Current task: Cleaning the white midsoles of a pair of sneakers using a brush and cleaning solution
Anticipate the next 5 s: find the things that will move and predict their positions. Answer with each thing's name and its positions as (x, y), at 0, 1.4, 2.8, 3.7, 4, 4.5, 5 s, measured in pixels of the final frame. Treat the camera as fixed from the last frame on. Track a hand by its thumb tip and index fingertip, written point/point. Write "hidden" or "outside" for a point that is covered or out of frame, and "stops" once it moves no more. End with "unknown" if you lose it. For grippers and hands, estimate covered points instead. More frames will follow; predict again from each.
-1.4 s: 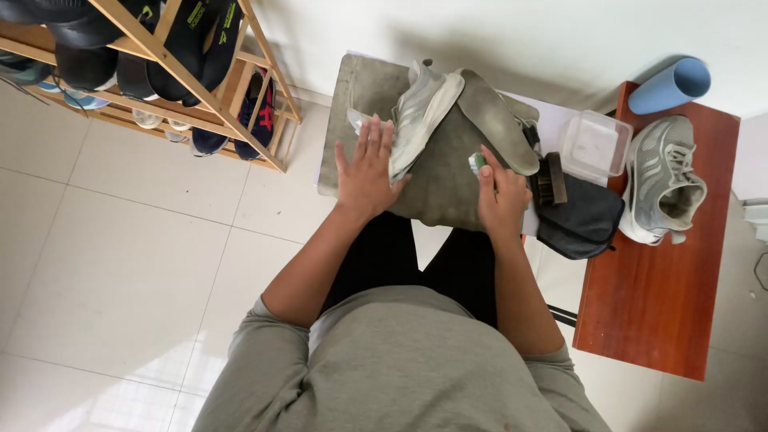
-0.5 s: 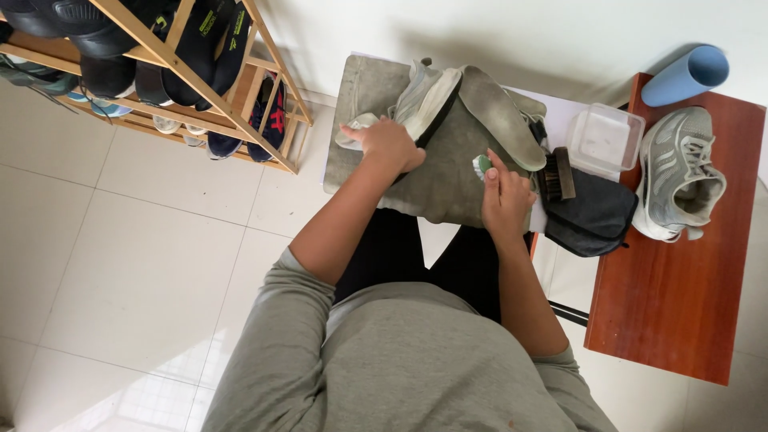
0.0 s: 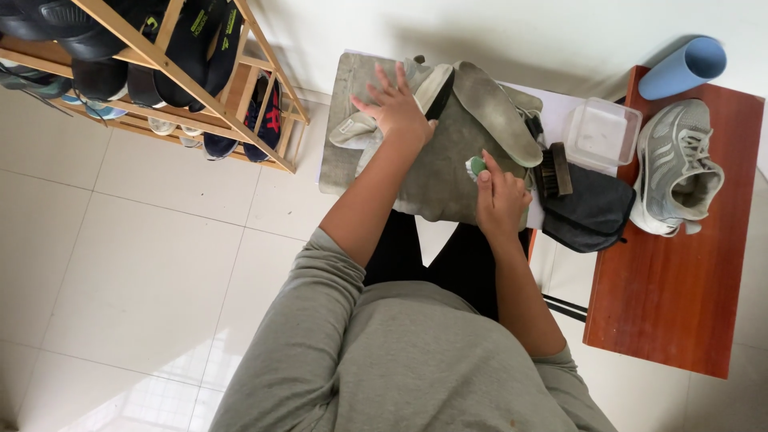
unlaced grey sneaker with white midsole: (420, 98) (406, 123) (414, 115) (424, 133) stops
green brush with white bristles: (478, 168) (490, 175) (478, 189) (434, 156) (426, 157) (431, 148) (437, 148)
left hand: (438, 125)/(398, 65) (308, 99)/(343, 73) (402, 170)/(390, 140) (406, 183)/(409, 144) (399, 183)/(406, 143) stops
right hand: (486, 173)/(484, 154) (496, 181)/(499, 163) (485, 192)/(485, 177) (438, 169)/(437, 146) (424, 171)/(424, 147) (431, 161)/(433, 137) (438, 163)/(441, 139)

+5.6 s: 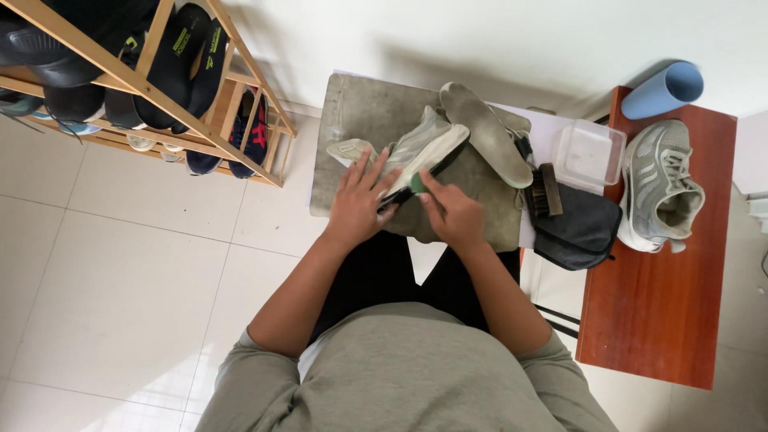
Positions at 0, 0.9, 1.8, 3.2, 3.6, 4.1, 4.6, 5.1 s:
green brush with white bristles: (420, 182) (417, 181) (427, 175) (425, 178) (440, 163) (412, 188) (436, 170) (418, 183)
right hand: (422, 198)/(420, 176) (423, 193)/(417, 173) (435, 180)/(431, 160) (428, 191)/(425, 167) (443, 176)/(444, 153) (414, 201)/(412, 180) (438, 184)/(442, 161) (418, 198)/(419, 175)

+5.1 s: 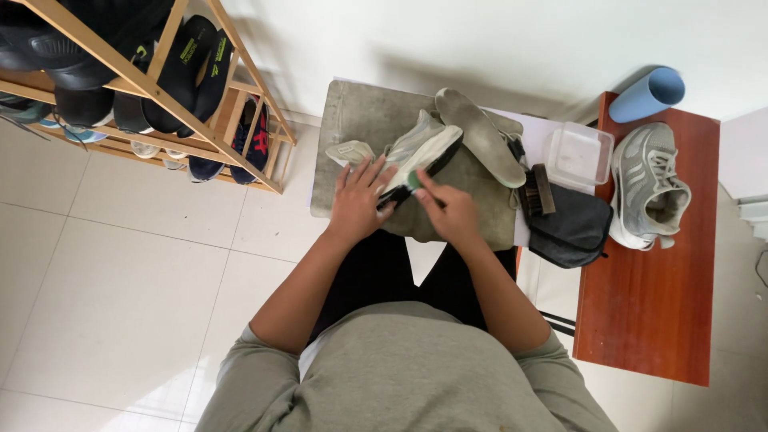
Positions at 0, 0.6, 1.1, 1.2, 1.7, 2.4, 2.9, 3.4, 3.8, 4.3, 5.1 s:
green brush with white bristles: (416, 180) (404, 185) (436, 151) (418, 167) (435, 149) (436, 143) (411, 170) (411, 171) (403, 178) (441, 154) (422, 169)
right hand: (416, 195)/(417, 172) (409, 198)/(403, 179) (442, 161)/(439, 143) (422, 179)/(420, 169) (437, 161)/(437, 152) (438, 156)/(437, 141) (415, 176)/(408, 165) (410, 182)/(414, 184) (411, 187)/(402, 176) (440, 158)/(436, 152) (411, 181)/(408, 168)

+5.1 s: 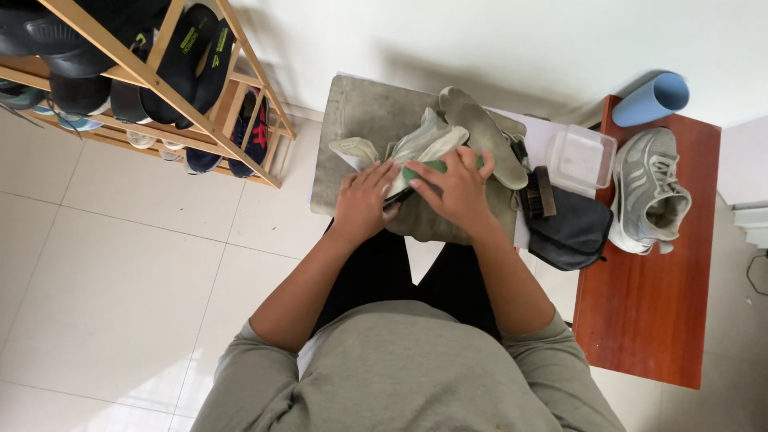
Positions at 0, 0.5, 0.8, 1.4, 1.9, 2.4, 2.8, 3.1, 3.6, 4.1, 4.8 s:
green brush with white bristles: (425, 169) (457, 137) (440, 146) (457, 131) (435, 151) (430, 154) (427, 151) (466, 118) (436, 143) (428, 160) (461, 137)
right hand: (414, 181)/(411, 168) (453, 145)/(454, 135) (434, 157)/(431, 150) (447, 137)/(453, 131) (427, 160)/(429, 152) (418, 168)/(421, 154) (422, 155)/(426, 145) (458, 122)/(462, 119) (427, 152)/(430, 142) (418, 171)/(418, 157) (452, 144)/(459, 136)

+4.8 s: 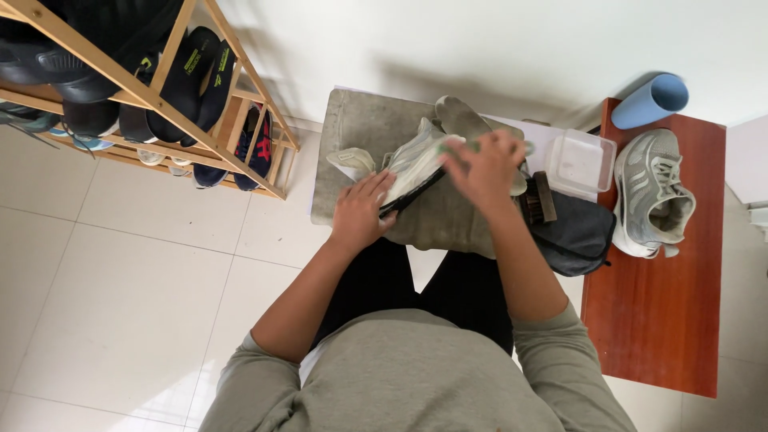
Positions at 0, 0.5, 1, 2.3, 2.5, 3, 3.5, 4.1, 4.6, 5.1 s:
unlaced grey sneaker with white midsole: (413, 162) (411, 158) (412, 162) (417, 163) (416, 163) (414, 167) (406, 170) (390, 173) (391, 171) (415, 174)
green brush with white bristles: (456, 146) (424, 172) (441, 158) (485, 178) stops
crumpled white wipe: (352, 162) (352, 162) (352, 162) (352, 160) (350, 160) (351, 162) (351, 162) (428, 134) (444, 130) (462, 125)
left hand: (393, 214)/(393, 175) (393, 215)/(393, 176) (393, 214)/(393, 175) (404, 205)/(371, 169) (399, 209)/(369, 169) (419, 215)/(396, 152) (422, 203)/(405, 139) (430, 170)/(435, 127) (460, 180)/(463, 133) (455, 157)/(465, 110)
right hand: (448, 154)/(454, 146) (413, 181)/(414, 170) (430, 165)/(435, 154) (486, 177)/(483, 177) (486, 176)/(486, 176) stops

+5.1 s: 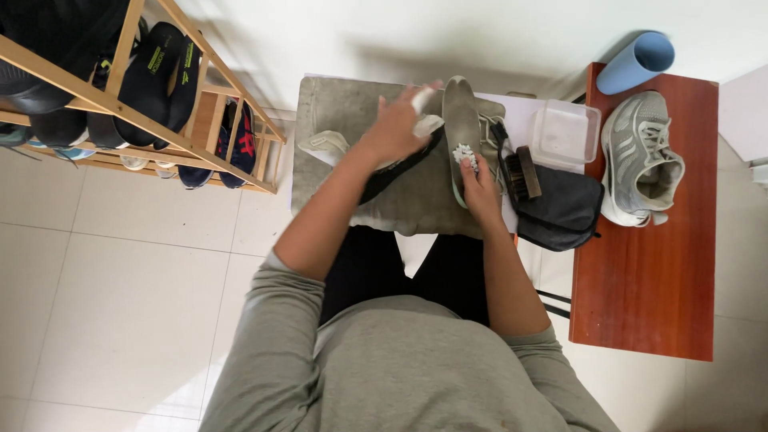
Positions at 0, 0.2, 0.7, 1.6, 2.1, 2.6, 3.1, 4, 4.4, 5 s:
unlaced grey sneaker with white midsole: (390, 160) (383, 156) (383, 156) (383, 156) (391, 151) (397, 150) stops
crumpled white wipe: (425, 106) (366, 90) (350, 112) (314, 159) (314, 159) (314, 159) (314, 159) (314, 159) (313, 167) (320, 162)
left hand: (429, 138)/(436, 88) (344, 100)/(378, 60) (317, 114)/(334, 85) (372, 166)/(351, 138) (371, 206)/(359, 167) (370, 205)/(365, 171) (373, 205)/(370, 172) (385, 210)/(374, 166) (383, 202)/(369, 162) (397, 188)/(377, 156)
right hand: (464, 157)/(472, 154) (464, 160)/(470, 156) (462, 162)/(472, 156) (457, 164)/(472, 158) (446, 177)/(474, 155) (451, 183)/(474, 161) (452, 182)/(470, 164) (457, 181)/(469, 164) (459, 183)/(471, 160) (458, 172)/(473, 152)

